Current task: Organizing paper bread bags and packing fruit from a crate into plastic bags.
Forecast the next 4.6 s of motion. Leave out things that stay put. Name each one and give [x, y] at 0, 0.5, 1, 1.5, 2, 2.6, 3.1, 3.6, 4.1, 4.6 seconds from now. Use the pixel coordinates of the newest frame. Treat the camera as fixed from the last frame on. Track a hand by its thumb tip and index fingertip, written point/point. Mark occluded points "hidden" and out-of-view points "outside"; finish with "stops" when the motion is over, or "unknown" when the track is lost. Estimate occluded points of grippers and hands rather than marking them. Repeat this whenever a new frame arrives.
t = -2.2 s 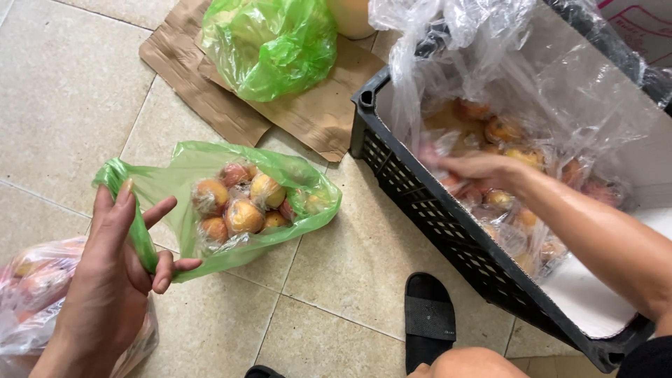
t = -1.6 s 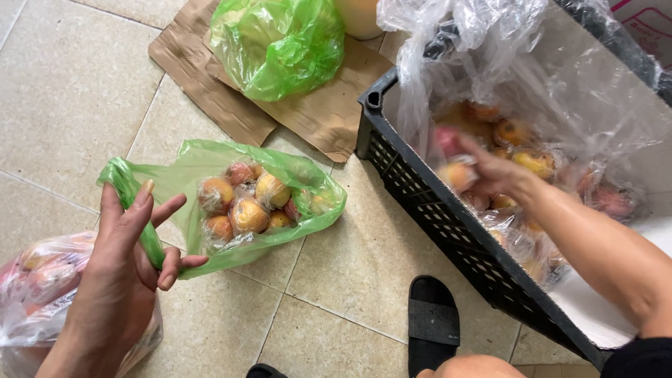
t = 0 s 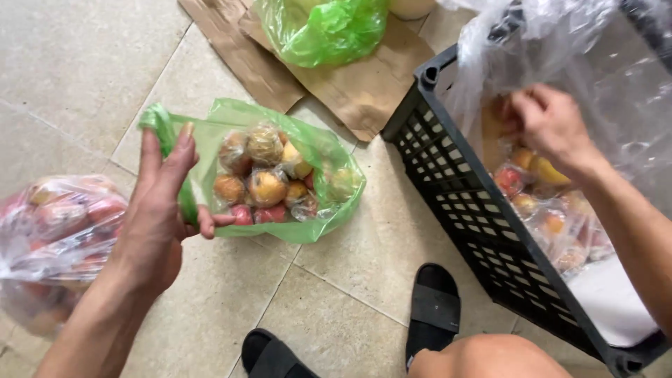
green plastic bag of apples: [271, 173] [275, 176] [270, 175] [280, 176] [268, 178] [273, 179] [283, 174] stops
handful of wrapped apples: [514, 173] [514, 171] [514, 169] [514, 167] [498, 108] [236, 193] stops
left hand: [184, 145]/[154, 124] [203, 148]/[161, 128] [206, 150]/[168, 122] [204, 151]/[167, 134] [210, 150]/[167, 125] [181, 147]/[164, 121] [172, 132]/[168, 120] [168, 132]/[161, 121] [158, 127]/[165, 126] [166, 131]/[176, 133]

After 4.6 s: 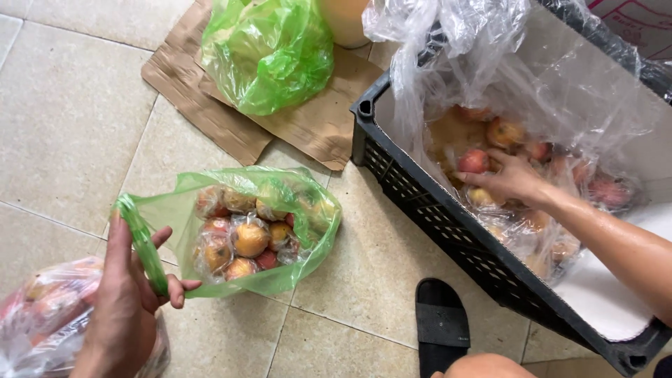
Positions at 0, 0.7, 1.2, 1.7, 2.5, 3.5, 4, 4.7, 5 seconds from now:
green plastic bag of apples: [249, 231] [246, 235] [234, 239] [216, 252] [198, 254] [240, 235] [241, 226] [249, 228] [250, 228]
handful of wrapped apples: [478, 176] [464, 167] [510, 108] [397, 158] [238, 229] [235, 219] stops
handful of wrapped apples: hidden hidden hidden hidden hidden hidden [506, 156] [495, 175] [493, 166]
left hand: [110, 224]/[136, 214] [113, 227]/[135, 215] [112, 232]/[126, 211] [106, 240]/[125, 204] [62, 250]/[83, 226] [127, 245]/[139, 231] [128, 244]/[136, 234] [143, 239]/[150, 229] [145, 241]/[155, 232]
right hand: [461, 179]/[485, 150] [445, 188]/[446, 162] [539, 100]/[520, 100] unknown

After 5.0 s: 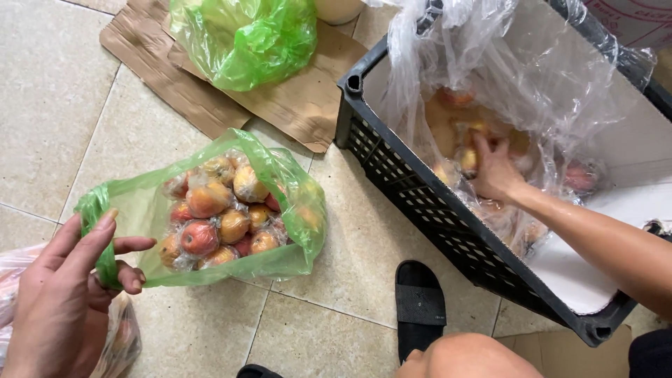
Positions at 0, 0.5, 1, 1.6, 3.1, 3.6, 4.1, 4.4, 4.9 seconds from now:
green plastic bag of apples: [226, 212] [224, 210] [225, 209] [228, 210] [204, 233] [212, 217] [232, 211] stops
handful of wrapped apples: [472, 152] [471, 147] [448, 140] [446, 140] [220, 213] [274, 196] stops
left hand: [106, 225]/[117, 215] [113, 224]/[124, 213] [120, 226]/[129, 211] [126, 224]/[137, 212] [20, 213]/[129, 194] [23, 237]/[89, 202] [78, 208]/[89, 198] [87, 209]/[94, 202] [92, 210]/[100, 200]
right hand: [475, 181]/[478, 128] [470, 179]/[489, 122] [443, 152]/[444, 118] [435, 173]/[433, 144] [194, 205]/[197, 187] [312, 200]/[278, 143] [467, 160]/[476, 132] [465, 175]/[484, 136] [444, 132]/[451, 97]

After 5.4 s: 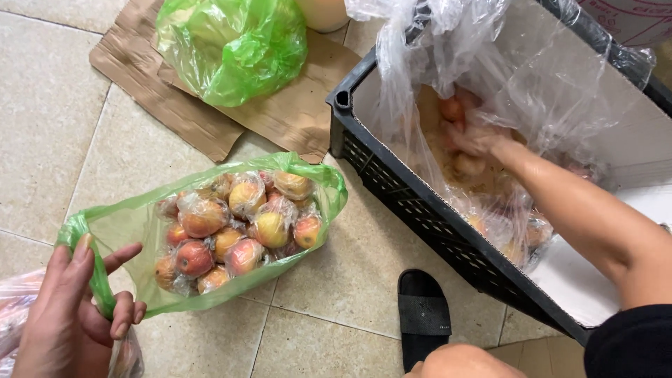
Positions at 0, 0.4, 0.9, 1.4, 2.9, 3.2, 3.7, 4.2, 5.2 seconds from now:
green plastic bag of apples: [223, 233] [222, 235] [223, 235] [225, 234] [206, 252] [219, 246] [231, 233] stops
handful of wrapped apples: [457, 121] [449, 115] [488, 140] [472, 179] [240, 220] stops
left hand: [82, 251]/[96, 242] [85, 249]/[101, 237] [95, 254]/[105, 241] [94, 259]/[105, 244] [84, 281]/[97, 237] [66, 272]/[90, 246] [67, 255]/[87, 234] [72, 254]/[94, 234] [89, 262]/[110, 249]
right hand: [446, 129]/[452, 96] [433, 117]/[452, 112] [477, 126]/[476, 123] [459, 161]/[455, 173] [226, 219]/[231, 193] [421, 92]/[406, 109] [435, 210]/[424, 194] [462, 229]/[440, 196] [462, 172]/[471, 142]

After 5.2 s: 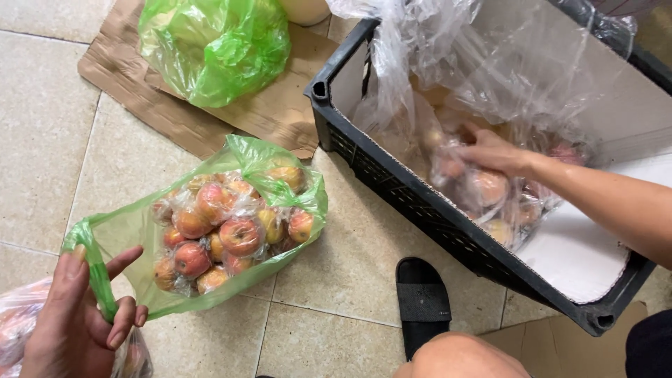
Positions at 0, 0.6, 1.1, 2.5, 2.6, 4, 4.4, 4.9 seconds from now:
handful of wrapped apples: [472, 176] [486, 187] [495, 199] [405, 82] [356, 116] [190, 251] stops
left hand: [75, 263]/[98, 250] [80, 261]/[104, 248] [75, 268]/[105, 249] [88, 263]/[93, 232] [81, 262]/[88, 230] [64, 255]/[92, 233] [68, 255]/[99, 230] [71, 255]/[104, 231]
right hand: [450, 156]/[460, 125] [478, 206]/[458, 167] [464, 201]/[450, 173] [356, 9]/[329, 37] [309, 55]/[295, 66] [445, 127]/[431, 109] [428, 124]/[429, 99] [421, 163]/[420, 138]

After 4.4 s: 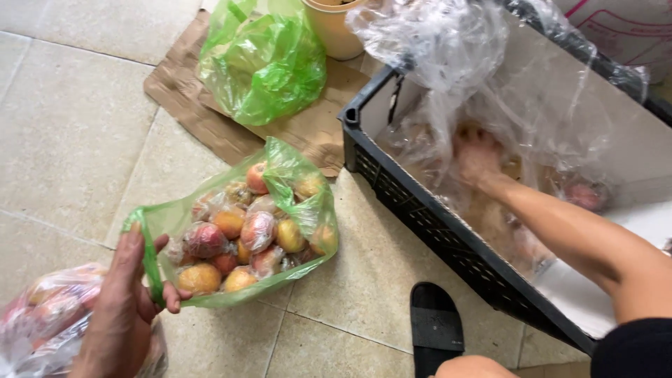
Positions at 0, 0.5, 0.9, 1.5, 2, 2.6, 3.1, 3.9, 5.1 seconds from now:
green plastic bag of apples: [247, 231] [247, 231] [243, 229] [246, 238] [230, 248] [241, 240] [191, 256] [243, 245] [243, 245]
clear plastic crate liner: [478, 89] [478, 89] [478, 89] [478, 89] [478, 89] [478, 89] [478, 89] [478, 89] [489, 97]
handful of wrapped apples: hidden [431, 176] [418, 151] [562, 142] [198, 258] [205, 263] hidden hidden hidden
handful of wrapped apples: hidden hidden hidden hidden hidden hidden hidden [532, 231] [498, 193]
left hand: [127, 238]/[149, 222] [130, 238]/[153, 223] [128, 239]/[155, 225] [143, 241]/[160, 227] [106, 248]/[134, 218] [145, 248]/[125, 226] [29, 262]/[54, 244] [214, 246]/[188, 227] [426, 167]/[390, 175]
right hand: [448, 157]/[450, 134] [439, 193]/[439, 169] [431, 174]/[430, 166] [522, 139]/[512, 140] [200, 275]/[205, 254] [311, 202]/[310, 186] [243, 186]/[241, 188] [542, 204]/[542, 195] [493, 195]/[488, 207]

